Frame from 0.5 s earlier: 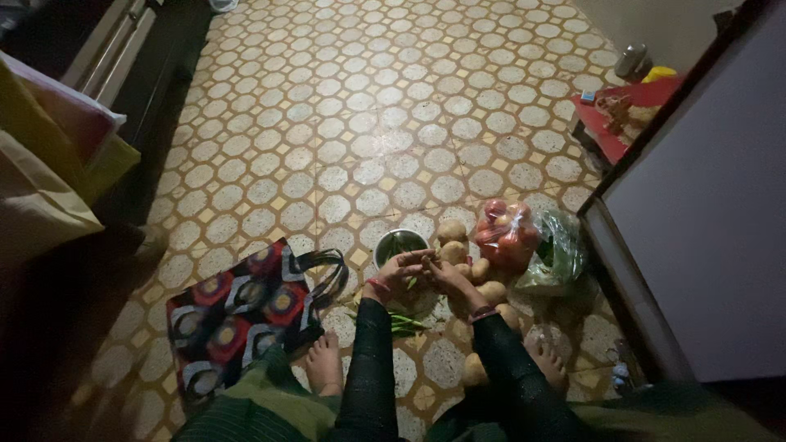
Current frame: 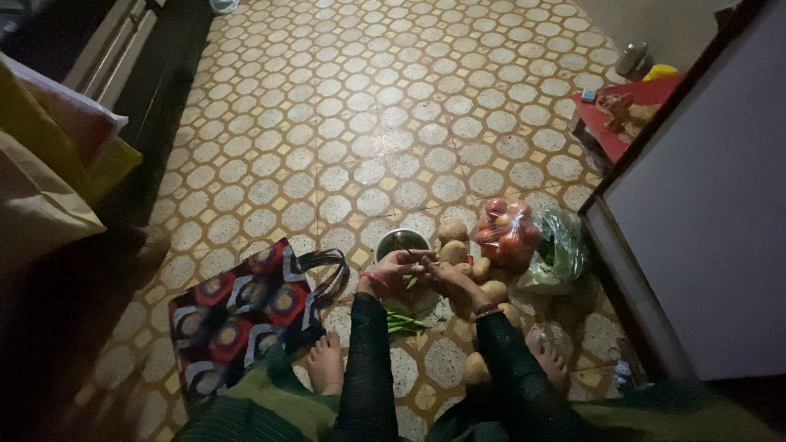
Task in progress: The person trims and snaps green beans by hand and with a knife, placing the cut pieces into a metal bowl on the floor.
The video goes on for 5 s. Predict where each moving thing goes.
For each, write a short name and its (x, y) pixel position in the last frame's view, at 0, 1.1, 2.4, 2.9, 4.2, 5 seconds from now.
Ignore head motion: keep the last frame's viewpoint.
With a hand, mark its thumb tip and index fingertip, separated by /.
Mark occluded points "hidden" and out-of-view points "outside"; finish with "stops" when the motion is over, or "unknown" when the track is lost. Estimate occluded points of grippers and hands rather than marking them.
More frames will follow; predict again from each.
small kitchen knife: (418, 255) (429, 235) (439, 256) stops
green bean pieces: (410, 265) (393, 263) hidden hidden hidden hidden
handful of green beans: hidden hidden (399, 305) (430, 274) stops
left hand: (334, 341)/(327, 331) (390, 274)/(384, 265) (416, 285)/(410, 284) (443, 272)/(444, 270) (423, 258)/(426, 258) (426, 257)/(428, 260)
right hand: (425, 256)/(413, 269) (440, 261)/(443, 271) (441, 262)/(450, 282) (442, 263)/(446, 272) (437, 271)/(446, 273) (435, 269)/(443, 274)

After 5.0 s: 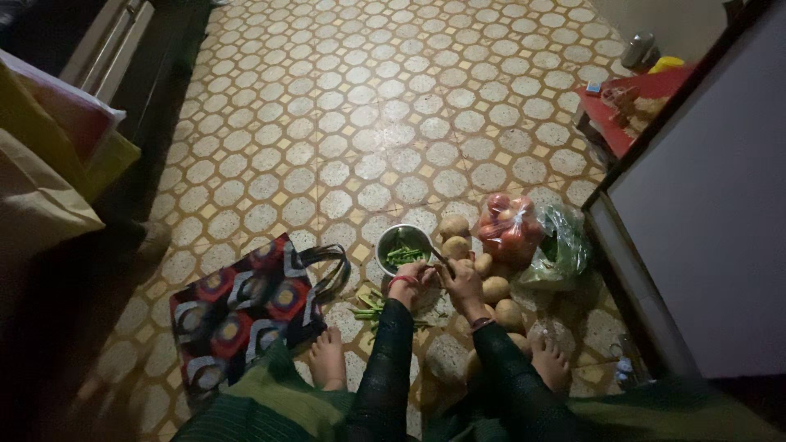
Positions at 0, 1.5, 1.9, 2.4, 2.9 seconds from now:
small kitchen knife: (436, 252) (433, 273) (440, 261) (443, 274) (449, 276)
handful of green beans: (427, 268) (415, 258) (412, 258) (404, 253) (402, 252)
left hand: (427, 253)/(430, 256) (365, 310)/(362, 301) (330, 340)/(328, 327) (431, 260)/(436, 246) (398, 287)/(396, 270)
right hand: (437, 265)/(444, 271) (437, 280)/(444, 276) (442, 275)/(449, 270) (453, 262)/(452, 275) (457, 260)/(454, 281)

